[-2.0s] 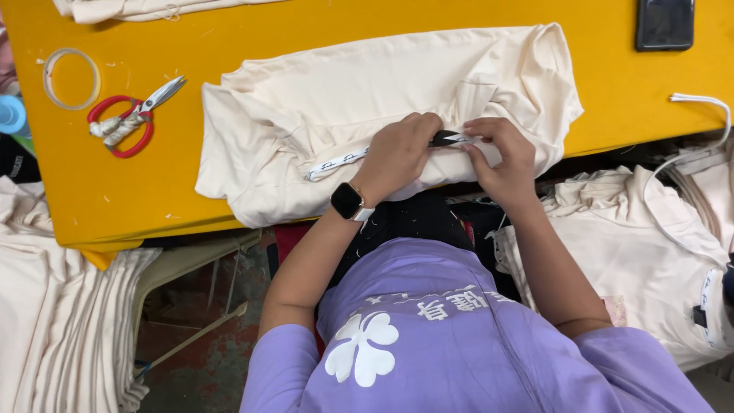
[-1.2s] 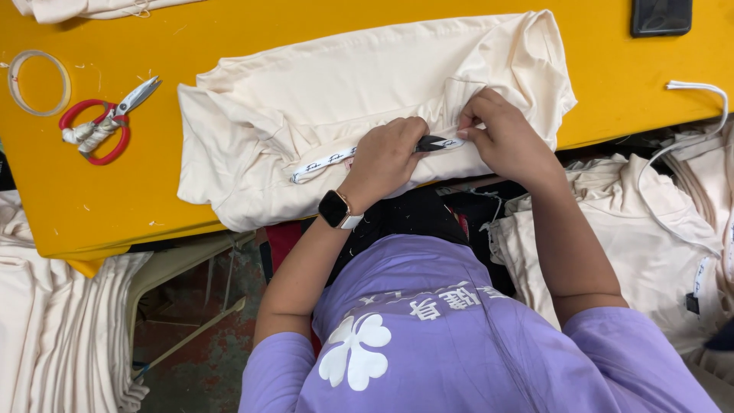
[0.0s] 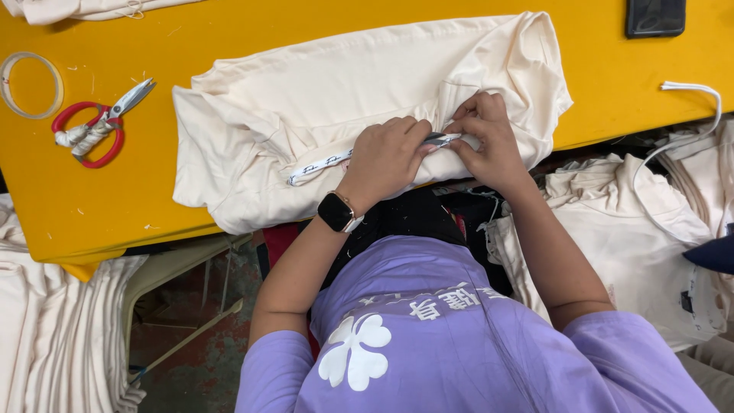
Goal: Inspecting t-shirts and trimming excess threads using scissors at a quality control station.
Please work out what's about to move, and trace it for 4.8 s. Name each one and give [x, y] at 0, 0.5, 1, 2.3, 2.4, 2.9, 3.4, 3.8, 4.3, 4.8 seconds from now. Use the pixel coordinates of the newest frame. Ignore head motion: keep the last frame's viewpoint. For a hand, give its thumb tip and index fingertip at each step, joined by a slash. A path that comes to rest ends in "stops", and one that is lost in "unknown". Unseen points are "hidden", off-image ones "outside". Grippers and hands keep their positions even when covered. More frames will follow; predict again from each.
black thread snips: [432, 139] [441, 136] [421, 122] [414, 131] [414, 135] [440, 138] [418, 136] [417, 135] [417, 132] [411, 123]
left hand: [432, 146]/[426, 131] [437, 143]/[432, 132] [430, 137]/[423, 124] [426, 139]/[415, 127] [426, 142]/[413, 127] [435, 144]/[428, 131] [421, 148]/[415, 132] [418, 148]/[413, 132] [420, 144]/[413, 131] [412, 135]/[410, 124]
right hand: [442, 142]/[445, 134] [441, 142]/[444, 134] [438, 143]/[439, 129] [433, 151]/[433, 146] [441, 145]/[438, 145] [450, 130]/[450, 134] [447, 143]/[444, 142] [444, 142]/[445, 143] [448, 143]/[446, 139] [450, 139]/[453, 135]

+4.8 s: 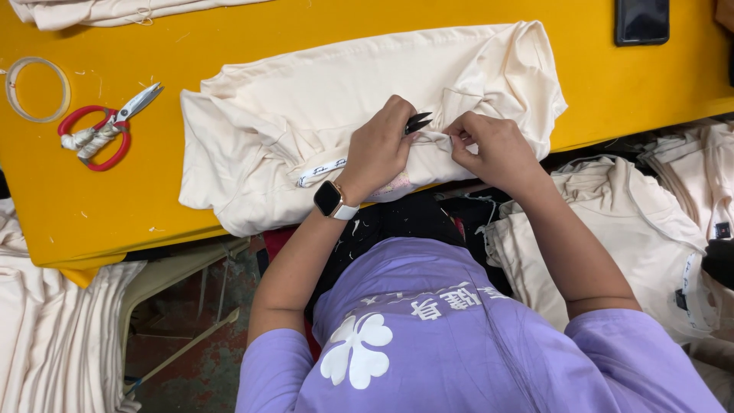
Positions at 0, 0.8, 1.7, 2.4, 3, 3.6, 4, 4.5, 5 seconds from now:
black thread snips: [415, 123] [440, 130] [421, 119] [417, 121] [428, 128] [428, 124] [417, 111] [423, 122] [423, 119]
left hand: [416, 134]/[415, 124] [435, 136]/[427, 126] [427, 127]/[415, 121] [425, 131]/[414, 120] [428, 136]/[423, 125] [426, 131]/[423, 126] [420, 119]/[415, 119] [427, 130]/[420, 120] [427, 128]/[421, 119]
right hand: [452, 138]/[455, 134] [450, 130]/[454, 129] [450, 137]/[453, 135] [446, 140]/[448, 126] [436, 141]/[438, 135] [436, 141]/[438, 138] [436, 144]/[438, 136] [448, 125]/[449, 126] [448, 124]/[450, 122]

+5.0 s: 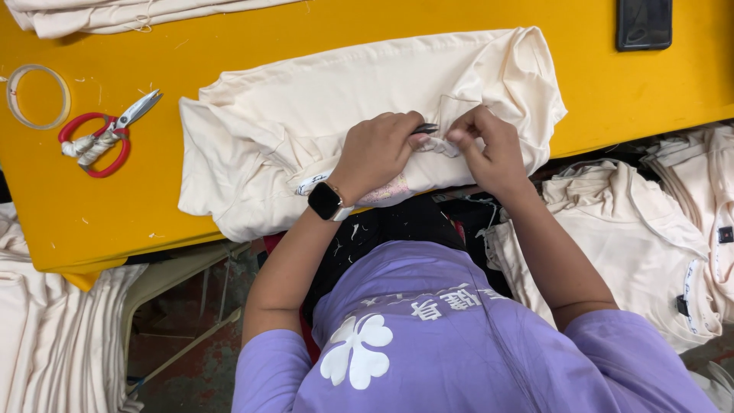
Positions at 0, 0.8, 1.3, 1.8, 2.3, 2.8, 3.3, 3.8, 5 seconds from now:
cream FUBU t-shirt: [369, 108] [370, 104] [377, 126] [367, 134] [377, 145] [379, 142] [384, 147] [372, 147] [365, 147]
black thread snips: [423, 128] [430, 134] [152, 155] [140, 187] stops
left hand: [427, 137]/[421, 128] [431, 143]/[425, 129] [163, 157]/[146, 139] [441, 155]/[437, 135] [365, 70]/[349, 77] [365, 40]/[346, 48] [320, 175]/[307, 165] [325, 193]/[319, 183] [200, 123]/[199, 121]
right hand: [448, 132]/[451, 131] [433, 147]/[435, 142] [447, 163]/[449, 147] [445, 95]/[453, 98] [448, 146]/[427, 149] [431, 142]/[406, 133] [461, 119]/[483, 103] [322, 156]/[324, 163] [357, 135]/[366, 115]

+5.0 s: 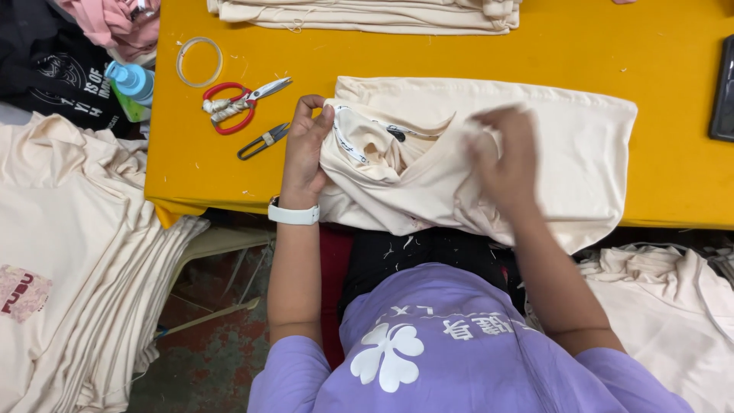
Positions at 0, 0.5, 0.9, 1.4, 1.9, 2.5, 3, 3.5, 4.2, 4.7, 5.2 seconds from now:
cream FUBU t-shirt: [453, 163] [465, 187] [469, 145] [467, 139] [456, 135] [452, 140] [444, 140] [443, 147] [438, 147] stops
left hand: [326, 108]/[324, 107] [276, 161]/[261, 127] [364, 40]/[357, 9] [496, 48]/[489, 12] [569, 141]/[543, 76] [421, 152]/[423, 120] [430, 196]/[438, 173] [473, 208]/[458, 164] [406, 154]/[412, 128] [391, 165]/[392, 126] [445, 195]/[450, 167]
right hand: [456, 147]/[466, 134] [593, 265]/[590, 245] [675, 82]/[700, 61] [668, 105]/[678, 110] [647, 89]/[651, 88] [516, 128]/[498, 110] [479, 201]/[474, 178] [529, 206]/[535, 199] [559, 182]/[548, 175] [575, 167]/[556, 155] [596, 171]/[541, 133]

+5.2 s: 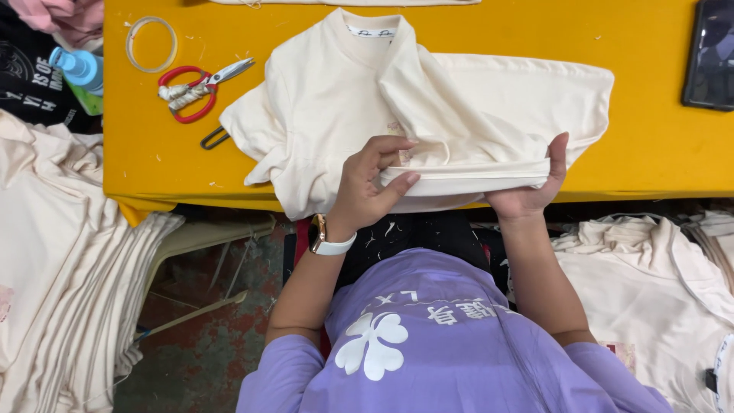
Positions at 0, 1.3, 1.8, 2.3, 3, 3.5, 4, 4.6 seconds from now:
red-handled scissors: [202, 87] [363, 178] [437, 179] [449, 175] [452, 177] [455, 175] [447, 176] [442, 176]
left hand: [411, 169]/[415, 139] [381, 182]/[385, 156] [432, 209]/[428, 185] [437, 206]/[436, 186] [438, 206]/[439, 187] [440, 211]/[441, 191] [435, 207]/[434, 187] [430, 210]/[429, 181]
right hand: [567, 138]/[512, 102] [468, 135]/[482, 110] [476, 150]/[504, 110] [476, 155]/[509, 115] [489, 148]/[517, 113] [483, 148]/[518, 107] [484, 147]/[521, 101] [493, 149]/[531, 95]

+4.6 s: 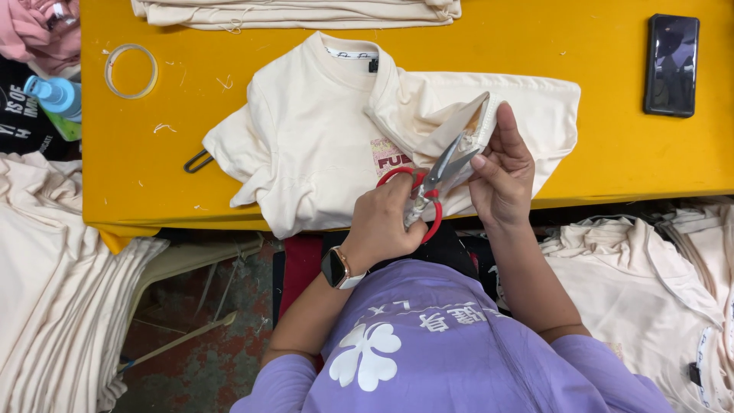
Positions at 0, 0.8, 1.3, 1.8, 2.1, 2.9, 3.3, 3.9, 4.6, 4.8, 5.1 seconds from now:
left hand: [416, 223]/[413, 194] [426, 220]/[428, 195] [420, 222]/[422, 197] [426, 219]/[428, 191] [423, 219]/[426, 192] [414, 219]/[417, 200] [422, 219]/[423, 198] [426, 221]/[425, 201] stops
right hand: [473, 161]/[505, 109] [466, 163]/[498, 121] [469, 159]/[485, 118] [470, 160]/[502, 115] [466, 159]/[498, 117] [456, 161]/[471, 122] [453, 169]/[474, 123] [463, 160]/[487, 118] [462, 164]/[486, 123] [465, 161]/[485, 126] [457, 166]/[482, 123]

